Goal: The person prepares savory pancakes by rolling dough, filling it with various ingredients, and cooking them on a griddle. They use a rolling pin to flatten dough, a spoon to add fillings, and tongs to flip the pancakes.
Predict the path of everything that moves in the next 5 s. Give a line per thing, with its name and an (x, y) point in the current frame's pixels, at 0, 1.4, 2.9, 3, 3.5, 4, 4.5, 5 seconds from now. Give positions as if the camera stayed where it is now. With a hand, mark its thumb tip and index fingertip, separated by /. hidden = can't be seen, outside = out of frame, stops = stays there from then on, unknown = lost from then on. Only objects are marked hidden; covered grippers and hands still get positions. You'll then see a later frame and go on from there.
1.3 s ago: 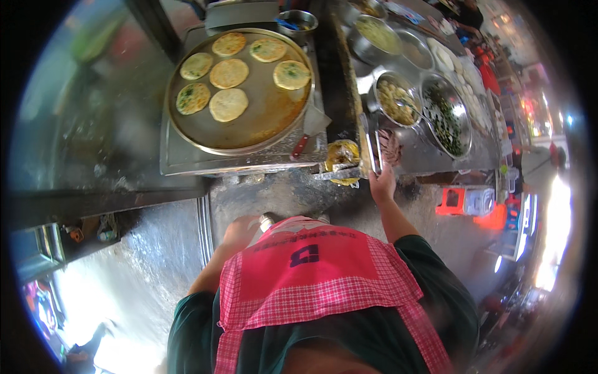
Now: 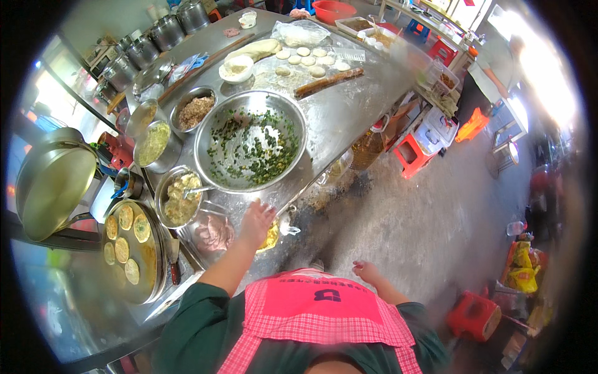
large steel bowl of chopped greens: (250, 142) (291, 19) stops
wooden rolling pin: (328, 82) (328, 82) (336, 105) (336, 110) (326, 118) stops
round piece of dough: (318, 71) (318, 71) hidden hidden (281, 118) (293, 123) (285, 126) (286, 131)
left hand: (257, 202)/(260, 201) (289, 36)/(291, 38) (290, 110)/(275, 103) (293, 108)/(274, 103) (287, 114)/(283, 114) (305, 115)/(291, 106) (287, 123)/(284, 121) (235, 137)/(209, 144)
right hand: (352, 269)/(354, 264) (364, 113)/(359, 112) (339, 107)/(329, 105) (339, 113)/(329, 112) (330, 121)/(318, 119) stops

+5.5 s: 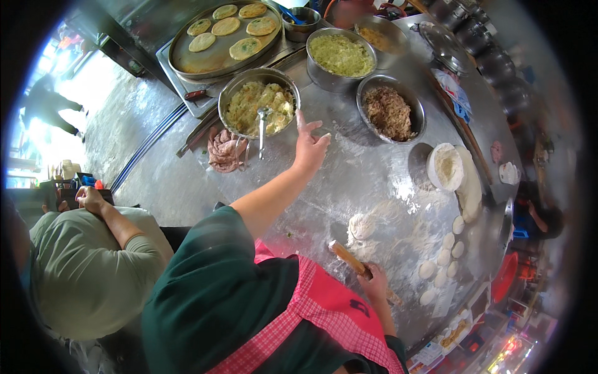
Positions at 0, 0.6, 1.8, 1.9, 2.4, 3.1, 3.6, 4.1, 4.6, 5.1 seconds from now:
wooden rolling pin: (364, 271) (364, 274) (369, 267) (368, 268) (355, 279) (365, 270) (362, 267) (358, 276) (355, 278) (357, 273)
round piece of dough: (361, 227) (361, 227) (348, 253) (346, 252) (342, 244) (340, 256) (343, 242) (335, 241) (336, 235) (336, 244)
left hand: (326, 137)/(297, 112) (367, 155)/(368, 141) (344, 251)/(343, 245) (342, 251)/(342, 245) (348, 232)/(346, 228) (343, 249)/(337, 243) (348, 237)/(348, 232) (340, 231)/(339, 225) (337, 232)/(339, 231) (335, 236)/(336, 236)
right hand: (360, 277)/(365, 265) (358, 276)/(364, 266) (363, 257)/(380, 244) (365, 256)/(383, 243) (353, 266)/(371, 253) (361, 250)/(376, 236) (358, 255)/(375, 241) (349, 272)/(367, 257) (347, 275)/(362, 261) (351, 265)/(368, 249)

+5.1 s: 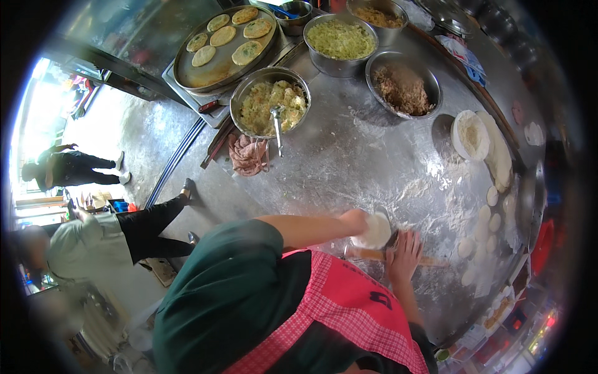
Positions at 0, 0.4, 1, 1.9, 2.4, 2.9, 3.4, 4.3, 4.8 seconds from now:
wooden rolling pin: (396, 258) (396, 264) (404, 247) (401, 240) stops
round piece of dough: (372, 231) (368, 223) (377, 224) (270, 210) (235, 178) (237, 157) (235, 163) (228, 172) (205, 178)
steel bowl of orange filling: (377, 15) (377, 15) (377, 15) (377, 15) (377, 15) (377, 15) (389, 25) (427, 18) (402, 158)
left hand: (369, 223)/(370, 224) (361, 211)/(361, 213) (393, 225)/(388, 216) (225, 188)/(259, 182) (202, 158)/(245, 152) (200, 135)/(245, 134) (205, 148)/(240, 142) (194, 153)/(237, 150) (176, 157)/(214, 157)
right hand: (388, 251)/(404, 233) (385, 262)/(400, 243) (397, 248)/(408, 232) (305, 190)/(270, 189) (384, 144)/(376, 140) (402, 30)/(403, 33) (410, 50)/(409, 43) (449, 45)/(456, 48) (429, 203)/(439, 199)

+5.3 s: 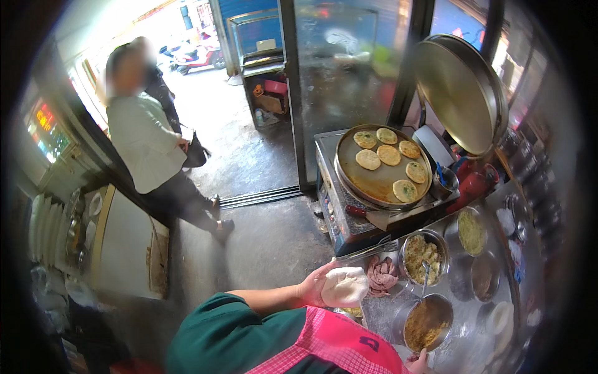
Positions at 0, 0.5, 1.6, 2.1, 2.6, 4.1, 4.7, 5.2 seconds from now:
round piece of dough: (345, 286) (336, 281) (381, 315) (386, 323) (385, 319) (387, 322) (395, 321) (394, 321)
metal spoon: (425, 278) (425, 278) (428, 268) (438, 257) (442, 268) (415, 330) (429, 339) (441, 330)
left hand: (337, 260)/(358, 272) (325, 253)/(352, 266) (372, 286)/(393, 299) (373, 298)/(397, 307) (374, 296)/(395, 303) (380, 297)/(399, 308) (394, 297)/(409, 309) (393, 300)/(406, 310)
right hand: (416, 357)/(422, 355) (411, 294)/(428, 277) (424, 280)/(426, 279) (443, 270)/(445, 270) (448, 275)/(447, 276) (413, 327)/(412, 326) (431, 342)/(428, 338) (436, 336)/(437, 331)

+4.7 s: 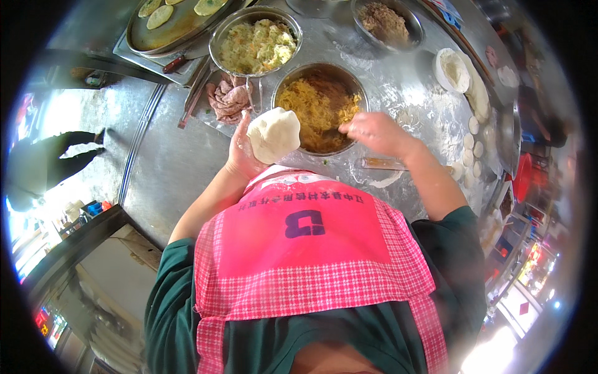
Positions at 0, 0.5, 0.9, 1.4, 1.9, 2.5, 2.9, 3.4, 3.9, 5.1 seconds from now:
round piece of dough: (274, 135) (276, 135) (276, 136) (277, 135) (259, 130) (306, 110) (286, 107) (263, 107) (270, 110) (283, 117)
metal spoon: (342, 131) (348, 113) (348, 137) (332, 140) (352, 119) (319, 124) (345, 110) (321, 134) (354, 123) (344, 127)
left hand: (246, 111)/(281, 109) (251, 114)/(283, 112) (251, 114)/(282, 112) (252, 114)/(284, 112) (238, 116)/(259, 107) (283, 95)/(309, 92) (262, 89)/(289, 85) (235, 91)/(259, 81) (247, 95)/(267, 84) (278, 109)/(285, 97)
right hand: (352, 133)/(347, 128) (352, 122)/(350, 115) (351, 139)/(348, 134) (330, 138)/(325, 135) (356, 112)/(344, 112) (327, 149)/(318, 129) (345, 120)/(342, 101) (327, 137)/(323, 131) (363, 117)/(349, 116) (353, 141)/(346, 121)

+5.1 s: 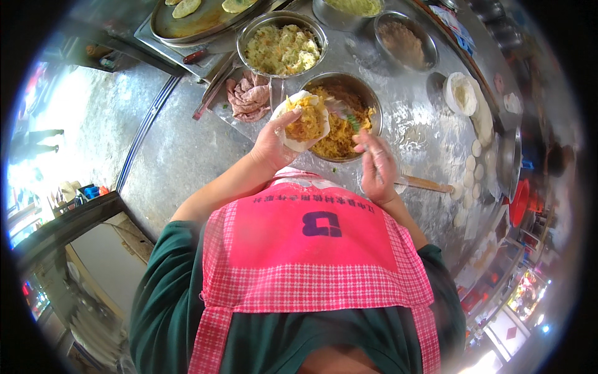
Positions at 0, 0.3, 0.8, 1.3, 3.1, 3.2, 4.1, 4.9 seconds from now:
round piece of dough: (302, 121) (302, 122) (310, 125) (332, 101) (120, 80) (120, 78) (112, 86) (97, 80)
left hand: (298, 112)/(305, 101) (298, 114)/(306, 104) (309, 115)/(320, 108) (303, 74)/(322, 70) (107, 99)/(108, 98) (108, 94)/(109, 93) (102, 86)/(103, 84) (91, 87)/(95, 84)
right hand: (367, 150)/(364, 130) (355, 146)/(357, 125) (324, 135)/(331, 89) (358, 81)/(330, 69) (128, 58)/(120, 69) (127, 56)/(119, 67) (114, 64)/(107, 75) (95, 67)/(97, 69)

